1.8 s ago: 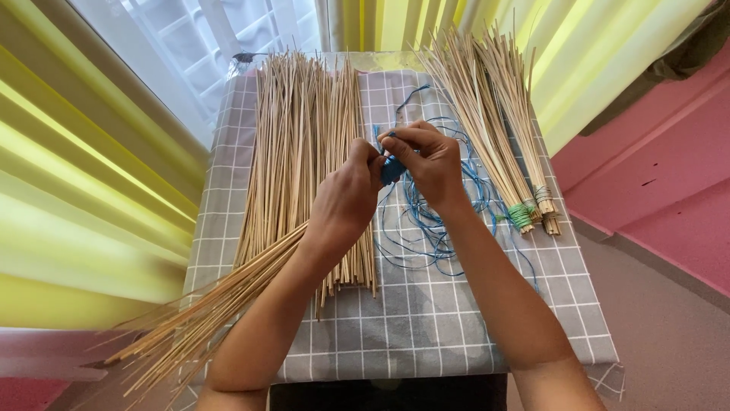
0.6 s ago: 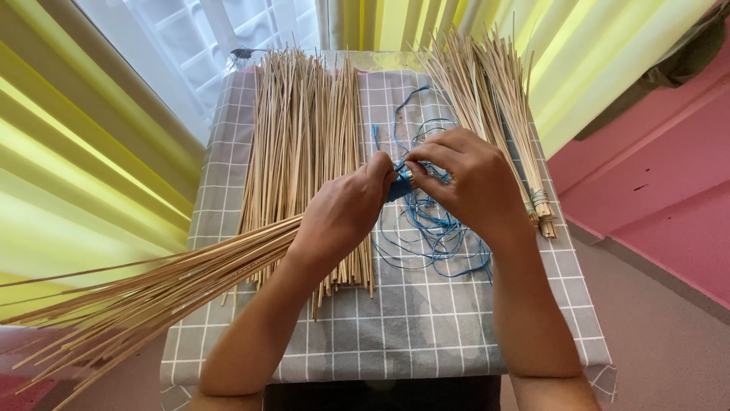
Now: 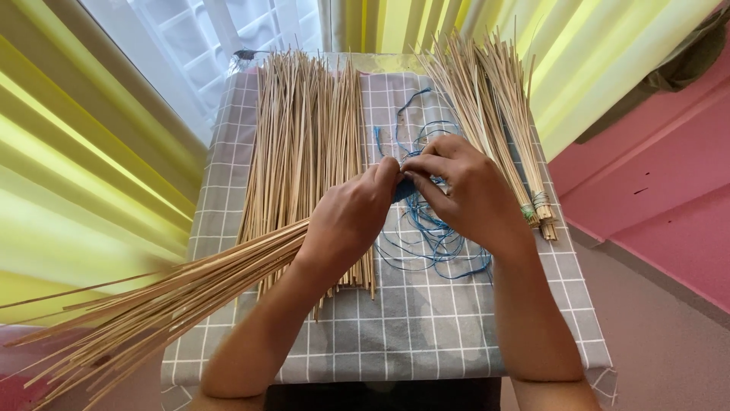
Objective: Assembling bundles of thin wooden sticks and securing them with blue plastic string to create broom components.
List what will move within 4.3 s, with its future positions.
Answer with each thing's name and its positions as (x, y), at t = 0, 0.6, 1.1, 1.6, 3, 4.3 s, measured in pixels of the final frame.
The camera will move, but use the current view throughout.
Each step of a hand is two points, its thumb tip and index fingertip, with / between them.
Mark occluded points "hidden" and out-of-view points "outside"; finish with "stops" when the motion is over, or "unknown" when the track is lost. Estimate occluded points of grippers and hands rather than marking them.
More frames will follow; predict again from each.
left hand: (383, 191)/(396, 184) (383, 187)/(390, 178) (380, 177)/(384, 171) (381, 170)/(390, 156) (370, 175)/(380, 163) (372, 164)/(374, 172)
right hand: (411, 172)/(407, 164) (401, 174)/(400, 164) (401, 153)/(393, 151) (404, 151)/(397, 148) (397, 166)/(397, 154) (385, 179)/(389, 163)

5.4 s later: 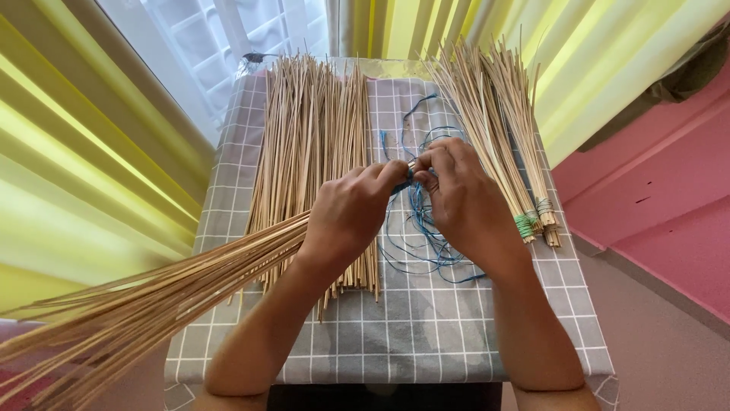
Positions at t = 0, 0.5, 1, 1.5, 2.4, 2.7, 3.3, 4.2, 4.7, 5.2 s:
stick bundle tied with blue string: (251, 256) (254, 262) (255, 262) (260, 243) (262, 226) (267, 222) (258, 207) (321, 207) (500, 95) (515, 104)
left hand: (378, 188)/(402, 174) (387, 182)/(399, 174) (380, 180)/(384, 171) (375, 167)/(373, 162) (383, 165)/(375, 176) (389, 166)/(371, 179) (381, 151)/(354, 173) (489, 307)/(469, 330) (448, 268)/(434, 241) (449, 302)/(418, 289)
right hand: (417, 171)/(421, 170) (410, 174)/(415, 151) (393, 179)/(399, 175) (397, 183)/(400, 189) (401, 189)/(400, 200) (401, 185)/(400, 196) (385, 189)/(388, 200) (390, 254)/(369, 287) (482, 114)/(488, 117) (510, 129)/(533, 128)

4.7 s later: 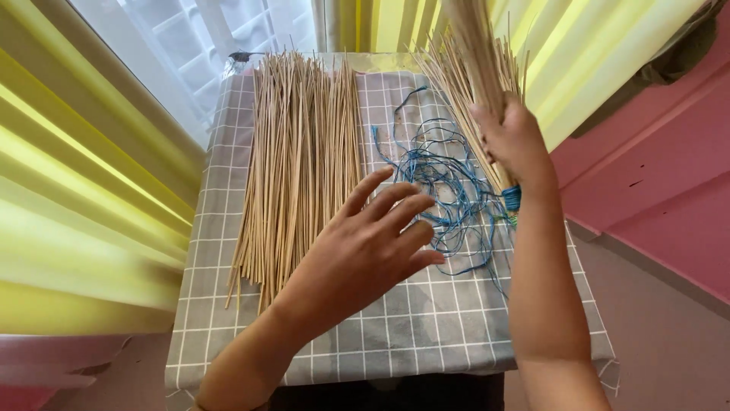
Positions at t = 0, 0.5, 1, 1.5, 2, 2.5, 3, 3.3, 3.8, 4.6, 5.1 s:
stick bundle tied with blue string: (486, 86) (502, 94) (498, 105) (499, 114) (498, 120) stops
small untied bunch of thin sticks: hidden hidden hidden hidden hidden hidden hidden (348, 177) (351, 160) (327, 131) (330, 135)
left hand: (441, 262)/(425, 236) (444, 297)/(412, 286) (443, 305)/(413, 294) (439, 306)/(414, 294) (414, 287)/(398, 277) (319, 193)/(312, 193) (348, 211)/(332, 206) (333, 196)/(325, 196) (345, 175)/(338, 183) (330, 129)/(327, 132) (331, 128)/(332, 122)
right hand: (470, 105)/(476, 108) (500, 119)/(523, 117) (490, 128)/(523, 114) (466, 143)/(516, 107) (471, 132)/(518, 104) (433, 135)/(437, 139) (348, 185)/(370, 190) (351, 187)/(353, 186) (349, 176)/(351, 175) (354, 172)/(347, 174) (350, 177)/(345, 185)

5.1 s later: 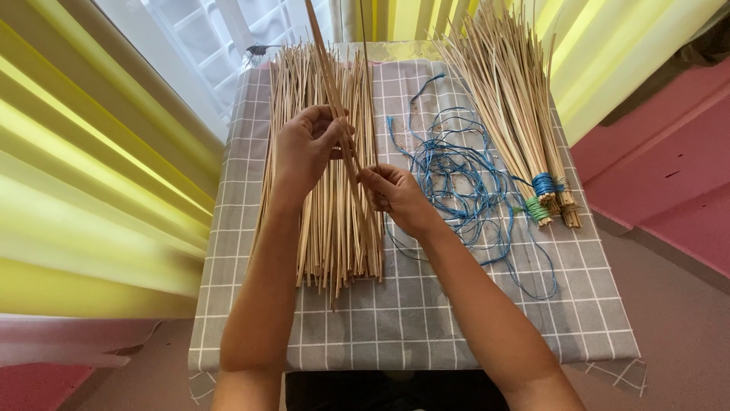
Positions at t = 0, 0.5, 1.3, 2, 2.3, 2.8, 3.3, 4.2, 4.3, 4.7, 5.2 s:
small untied bunch of thin sticks: (342, 126) (354, 127) (389, 125) (376, 125) (368, 128) (386, 126) (365, 129) (386, 124) (374, 124) (380, 126) (393, 125)
left hand: (343, 118)/(344, 113) (358, 124)/(353, 118) (328, 157)/(317, 163) (335, 137)/(331, 133) (343, 135)/(341, 146) (330, 174)/(319, 180) (356, 137)/(354, 138) (331, 136)/(327, 136) (348, 129)/(345, 128) (331, 180)/(317, 186) (336, 155)/(328, 175)
right hand: (363, 168)/(358, 176) (374, 158)/(360, 166) (394, 150)/(383, 165) (382, 157)/(368, 168) (374, 162)/(366, 179) (390, 154)/(382, 171) (363, 168)/(362, 179) (384, 157)/(373, 170) (376, 158)/(362, 172) (376, 162)/(372, 176) (386, 156)/(376, 168)

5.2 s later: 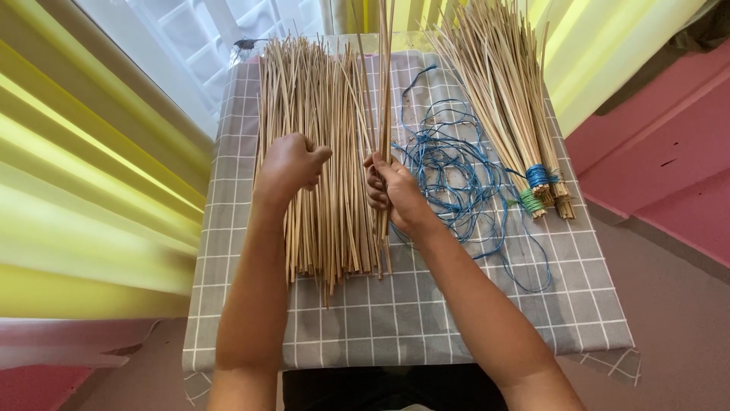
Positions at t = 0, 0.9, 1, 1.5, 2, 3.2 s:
small untied bunch of thin sticks: (384, 120) (367, 120) (370, 121) (383, 120) (376, 119) (391, 120)
left hand: (326, 152)/(319, 172) (318, 168)/(300, 171) (314, 160)/(305, 170) (296, 139)/(291, 145) (347, 124)/(337, 124) (329, 175)/(322, 187)

